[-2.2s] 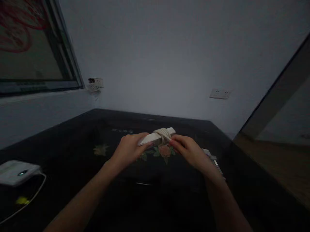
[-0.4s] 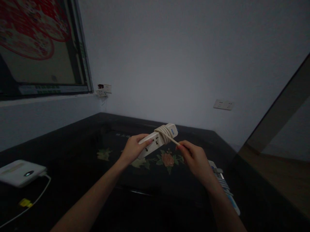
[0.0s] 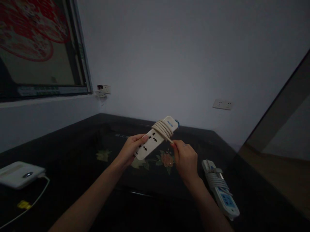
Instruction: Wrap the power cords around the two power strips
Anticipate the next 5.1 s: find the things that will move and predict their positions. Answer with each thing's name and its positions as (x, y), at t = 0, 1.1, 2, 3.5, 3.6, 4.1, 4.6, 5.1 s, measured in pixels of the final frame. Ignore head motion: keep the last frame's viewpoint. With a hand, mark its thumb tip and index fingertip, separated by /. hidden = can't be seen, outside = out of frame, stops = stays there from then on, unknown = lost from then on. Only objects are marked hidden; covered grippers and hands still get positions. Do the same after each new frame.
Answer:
cream power strip with coiled cord: (156, 137) (165, 145) (163, 149) (159, 152) (158, 150) (152, 140) stops
left hand: (150, 138)/(152, 140) (157, 144)/(168, 148) (170, 157)/(167, 147) (160, 152)/(162, 143) (162, 153)/(162, 140) (159, 147)/(154, 133) (162, 151)/(157, 138) (161, 149)/(155, 135)
right hand: (174, 144)/(171, 145) (175, 148)/(173, 144) (171, 149)/(168, 147) (166, 159)/(159, 161) (166, 157)/(159, 159) (168, 153)/(161, 143) (167, 151)/(175, 143) (170, 147)/(172, 139)

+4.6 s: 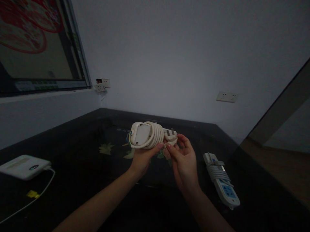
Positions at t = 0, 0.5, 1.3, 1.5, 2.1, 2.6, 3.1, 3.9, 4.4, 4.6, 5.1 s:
cream power strip with coiled cord: (154, 135) (153, 135) (153, 134) (152, 134) (154, 135) (155, 135) (155, 136) (160, 144) (160, 143) (160, 144) (157, 140)
left hand: (163, 143)/(158, 131) (162, 142)/(156, 128) (161, 144)/(158, 130) (160, 145)/(158, 129) (162, 144)/(158, 130) (161, 141)/(160, 128) (162, 143)/(158, 129) (160, 138)/(162, 134) (163, 144)/(164, 133) (162, 142)/(163, 132) (157, 135)/(158, 133)
right hand: (168, 144)/(177, 136) (172, 140)/(174, 132) (170, 139)/(171, 132) (170, 140)/(169, 131) (172, 140)/(169, 130) (168, 139)/(166, 130) (171, 138)/(170, 131) (162, 154)/(165, 133) (164, 155)/(166, 129) (164, 154)/(167, 128) (159, 153)/(166, 130)

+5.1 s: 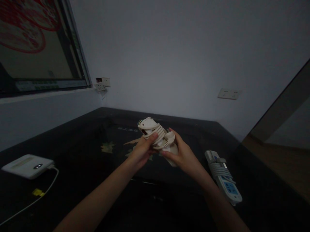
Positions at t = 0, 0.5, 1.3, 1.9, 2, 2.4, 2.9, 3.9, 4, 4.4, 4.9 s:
cream power strip with coiled cord: (159, 138) (160, 136) (198, 187) (208, 176) (208, 175) (208, 175) (208, 175) (208, 172) (208, 172) stops
left hand: (159, 133)/(160, 131) (164, 139)/(161, 130) (196, 176)/(193, 168) (208, 169)/(200, 163) (208, 168)/(199, 161) (209, 165)/(198, 162) (203, 154)/(204, 160) (207, 155)/(206, 159) (207, 155)/(206, 160) (205, 157)/(203, 157) (180, 159)/(182, 158)
right hand: (161, 151)/(168, 128) (166, 155)/(170, 135) (209, 195)/(196, 192) (215, 203)/(215, 187) (218, 204)/(216, 188) (220, 202)/(215, 187) (215, 201)/(214, 189) (216, 197)/(215, 183) (216, 197)/(215, 183) (217, 196)/(216, 183) (200, 191)/(197, 178)

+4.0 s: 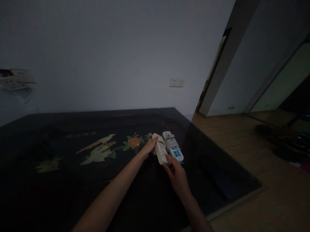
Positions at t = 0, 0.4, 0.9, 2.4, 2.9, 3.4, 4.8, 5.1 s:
left hand: (160, 136)/(161, 140) (159, 138)/(159, 138) (132, 147)/(136, 145) unknown
right hand: (165, 165)/(165, 155) (166, 164)/(165, 155) (146, 166)/(144, 157) (114, 183)/(111, 172) (114, 185)/(111, 169) (113, 184)/(111, 174) stops

